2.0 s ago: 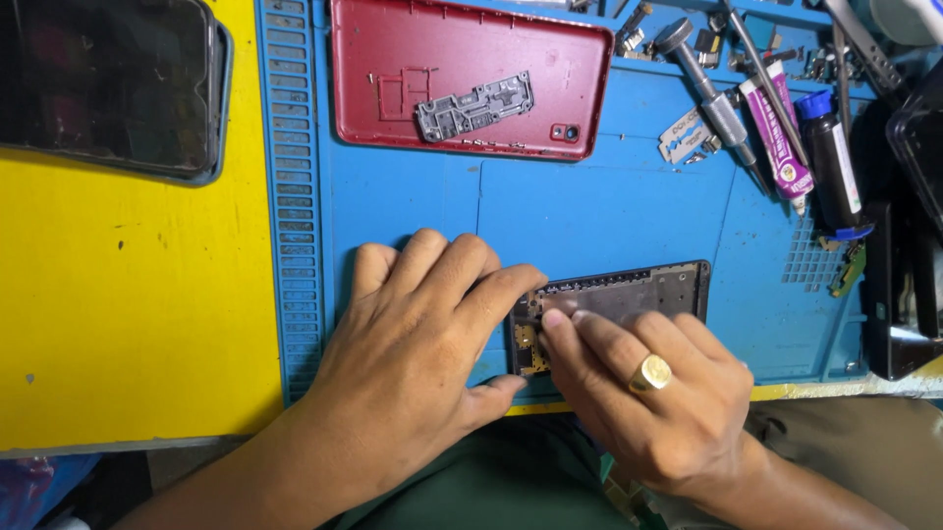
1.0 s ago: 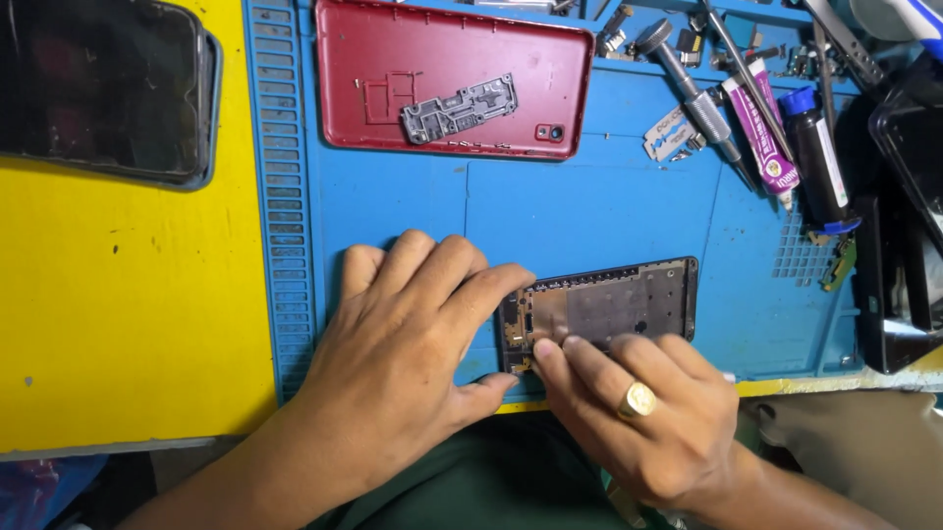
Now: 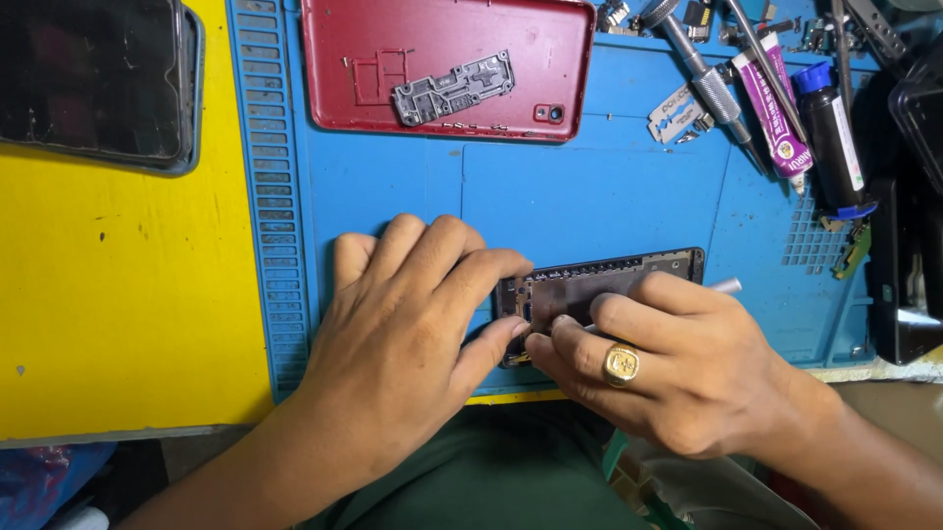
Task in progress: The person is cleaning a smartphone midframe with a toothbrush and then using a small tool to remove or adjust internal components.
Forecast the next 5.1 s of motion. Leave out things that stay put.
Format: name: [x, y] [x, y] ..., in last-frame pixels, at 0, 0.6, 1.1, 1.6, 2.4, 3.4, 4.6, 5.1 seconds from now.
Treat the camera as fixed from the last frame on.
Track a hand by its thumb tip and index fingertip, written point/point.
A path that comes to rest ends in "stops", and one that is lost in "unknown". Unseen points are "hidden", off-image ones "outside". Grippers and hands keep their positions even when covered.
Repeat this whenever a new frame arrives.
smartphone midframe: [598, 302] [605, 313] [681, 349] [361, 408] [406, 442] [383, 424] [340, 281] [335, 279]
silver craft knife: [626, 317] [833, 316] [936, 308] [578, 328] [584, 314] [570, 310] [565, 299] [561, 288]
left hand: [516, 324]/[520, 271] [573, 328]/[559, 286] [618, 356]/[629, 338] [350, 527]/[338, 262] [465, 500]/[418, 338] [447, 494]/[388, 345] [417, 407]/[372, 208] [408, 403]/[369, 208]
right hand: [551, 354]/[538, 335] [767, 324]/[745, 286] [939, 320]/outside [570, 330]/[498, 319] [502, 325]/[492, 306] [488, 328]/[476, 309] [490, 320]/[472, 300] [489, 319]/[464, 295]

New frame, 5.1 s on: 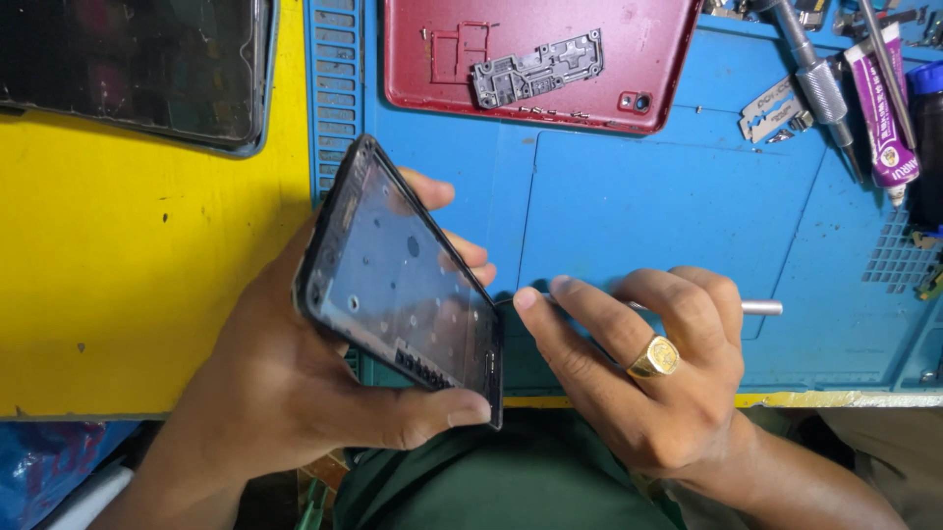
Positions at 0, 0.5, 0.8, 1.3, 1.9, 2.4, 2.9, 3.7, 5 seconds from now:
smartphone midframe: [402, 283] [402, 381] [397, 320] [401, 287] [459, 439] [489, 460] [434, 436] hidden hidden
silver craft knife: [641, 305] [629, 335] [634, 327] [628, 326] [641, 354] [646, 356] [749, 318] outside outside
left hand: [475, 420]/[439, 207] [481, 473]/[445, 279] [476, 441]/[446, 234] [480, 416]/[444, 205] [524, 502]/[487, 359] [541, 491]/[500, 421] [514, 487]/[467, 335] unknown
right hand: [560, 334]/[528, 303] [585, 345]/[551, 316] [559, 336]/[546, 318] [561, 339]/[542, 315] [544, 355]/[549, 334] [548, 360]/[549, 329] [677, 334]/[647, 292] outside outside

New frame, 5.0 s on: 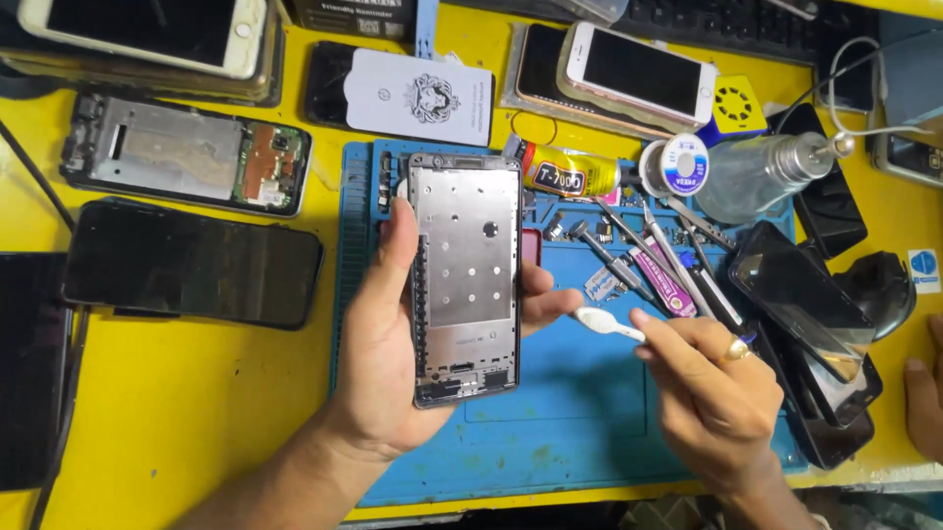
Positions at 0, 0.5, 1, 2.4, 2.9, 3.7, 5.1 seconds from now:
smartphone midframe: [466, 277] [470, 275] [493, 288] [477, 273] [515, 306] [527, 383] [509, 364]
silver craft knife: [678, 264] [678, 264] [678, 264] [678, 264] [682, 264] [629, 424] [551, 397]
blue and white toothbrush: [670, 339] [580, 397] [690, 341] [699, 222] [685, 240] stops
left hand: [396, 206]/[517, 221] [400, 220]/[527, 237] [436, 223]/[547, 248] [397, 204]/[547, 209] [523, 284]/[557, 301] [522, 387]/[508, 341] [465, 373]/[486, 349]
right hand: [653, 335]/[640, 317] [594, 383]/[562, 365] [674, 335]/[662, 318] [703, 235]/[702, 205] [669, 236]/[673, 227] [595, 413]/[564, 400] [517, 390]/[510, 374]

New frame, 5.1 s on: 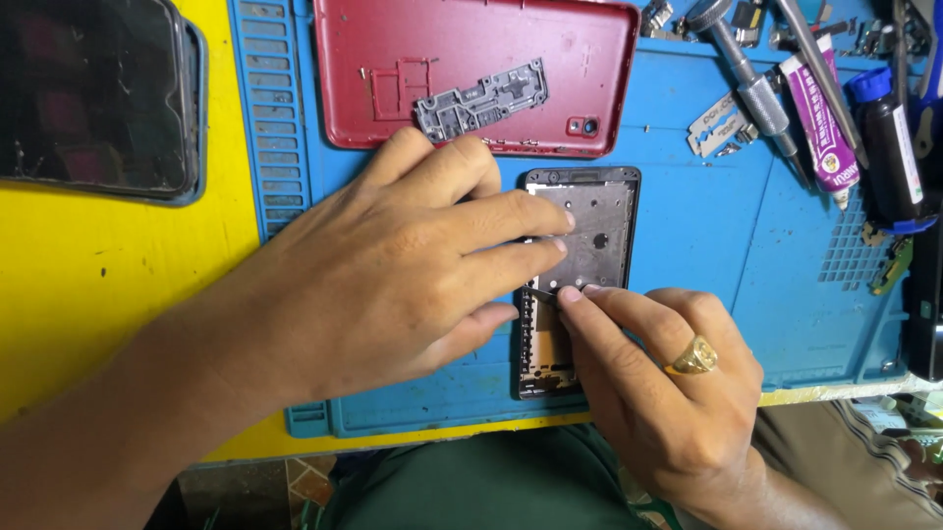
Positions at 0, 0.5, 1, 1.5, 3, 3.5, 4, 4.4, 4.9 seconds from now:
silver craft knife: [641, 331] [645, 313] [642, 321] [639, 344] [633, 397] [633, 396] [637, 400] [656, 369] [663, 357]
left hand: [501, 287]/[540, 253] [504, 319]/[538, 258] [503, 313]/[537, 253] [504, 322]/[541, 249] [504, 328]/[541, 250] [511, 347]/[540, 255] [512, 343]/[543, 254] [517, 346]/[550, 246] [511, 358]/[547, 249]
right hand: [585, 317]/[575, 292] [573, 302]/[564, 277] [562, 307]/[562, 289] [565, 333]/[561, 313] [571, 391]/[556, 373] [565, 395]/[552, 380] [557, 414]/[546, 395] [569, 402]/[563, 397] [623, 396]/[579, 366]

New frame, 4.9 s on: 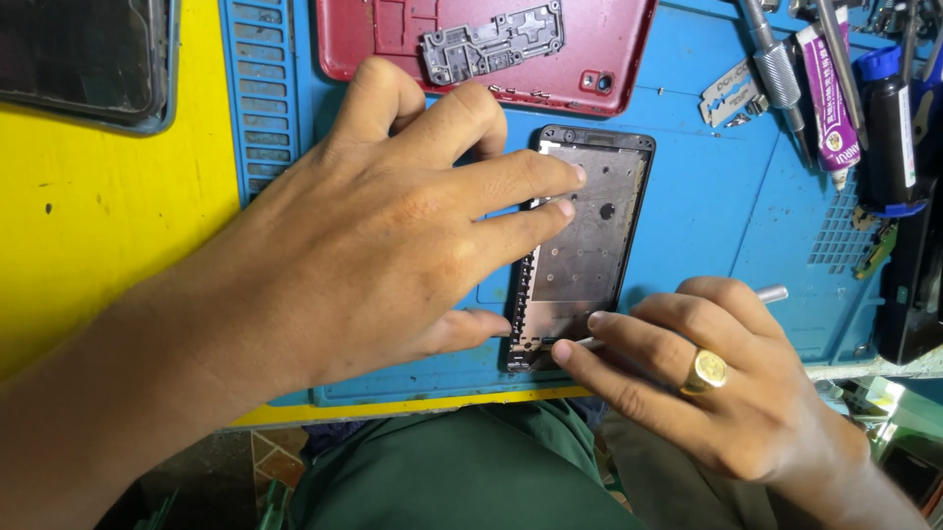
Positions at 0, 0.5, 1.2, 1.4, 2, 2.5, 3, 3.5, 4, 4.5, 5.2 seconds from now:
silver craft knife: [656, 327] [638, 304] [635, 350] [635, 363] [654, 368] [639, 372] [640, 385] [649, 393] [660, 398] [666, 379] [736, 337]
left hand: [496, 327]/[541, 209] [497, 325]/[543, 210] [489, 321]/[543, 203] [486, 325]/[546, 205] [487, 330]/[548, 208] [486, 327]/[543, 207] [487, 332]/[546, 211] [513, 327]/[551, 217] [511, 322]/[556, 216] stops
right hand: [614, 366]/[568, 336] [588, 368]/[540, 335] [557, 371]/[544, 346] [554, 374]/[547, 350] [565, 386]/[557, 365] [554, 387]/[546, 363] [547, 386]/[543, 366] [583, 398]/[572, 366] [568, 404]/[569, 379] [573, 398]/[575, 371] [608, 370]/[619, 361]

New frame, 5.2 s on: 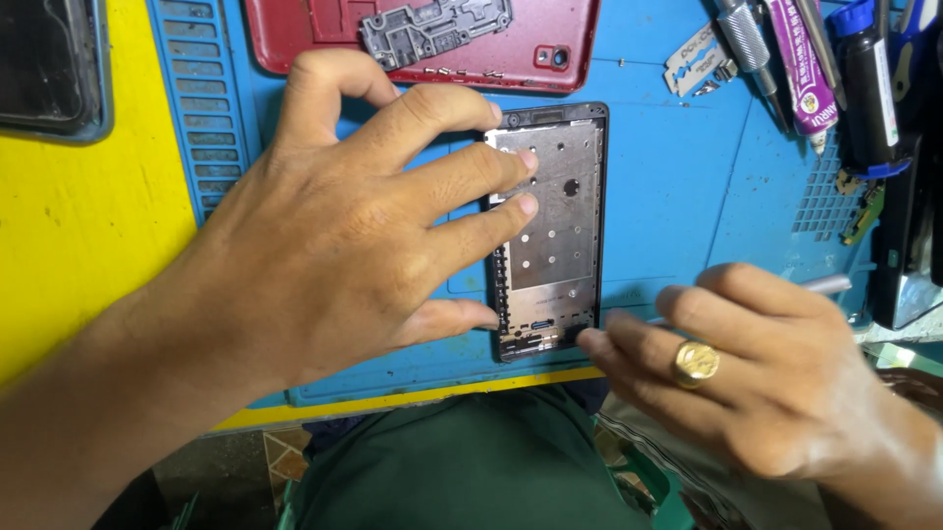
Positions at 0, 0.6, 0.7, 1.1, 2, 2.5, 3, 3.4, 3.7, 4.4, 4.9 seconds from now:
smartphone midframe: [547, 233] [544, 235] [545, 235] [546, 235] [539, 239] [542, 237] [544, 240] [565, 256] [577, 247] [405, 378] hidden
silver craft knife: [707, 312] [641, 345] [634, 346] [634, 352] [621, 354] [623, 345] [640, 357] [838, 169] [798, 189] [778, 223] [778, 223]
blue and white toothbrush: [908, 26] [908, 26] [908, 26] [908, 26] [908, 26] [908, 26] [908, 26] [908, 26] [908, 26] outside [711, 320]
left hand: [490, 312]/[520, 206] [489, 319]/[514, 208] [490, 318]/[514, 208] [482, 316]/[516, 206] [484, 312]/[509, 207] [483, 311]/[508, 208] [480, 312]/[511, 210] [511, 303]/[554, 203] [651, 328]/[601, 90] outside/[430, 132] outside
right hand: [581, 353]/[591, 343] [546, 380]/[537, 349] [538, 366]/[539, 339] [538, 373]/[543, 351] [534, 356]/[536, 332] [536, 346]/[535, 316] [540, 386]/[543, 367] [832, 155]/[829, 118] [838, 163]/[861, 126] outside [686, 418]/[690, 328]

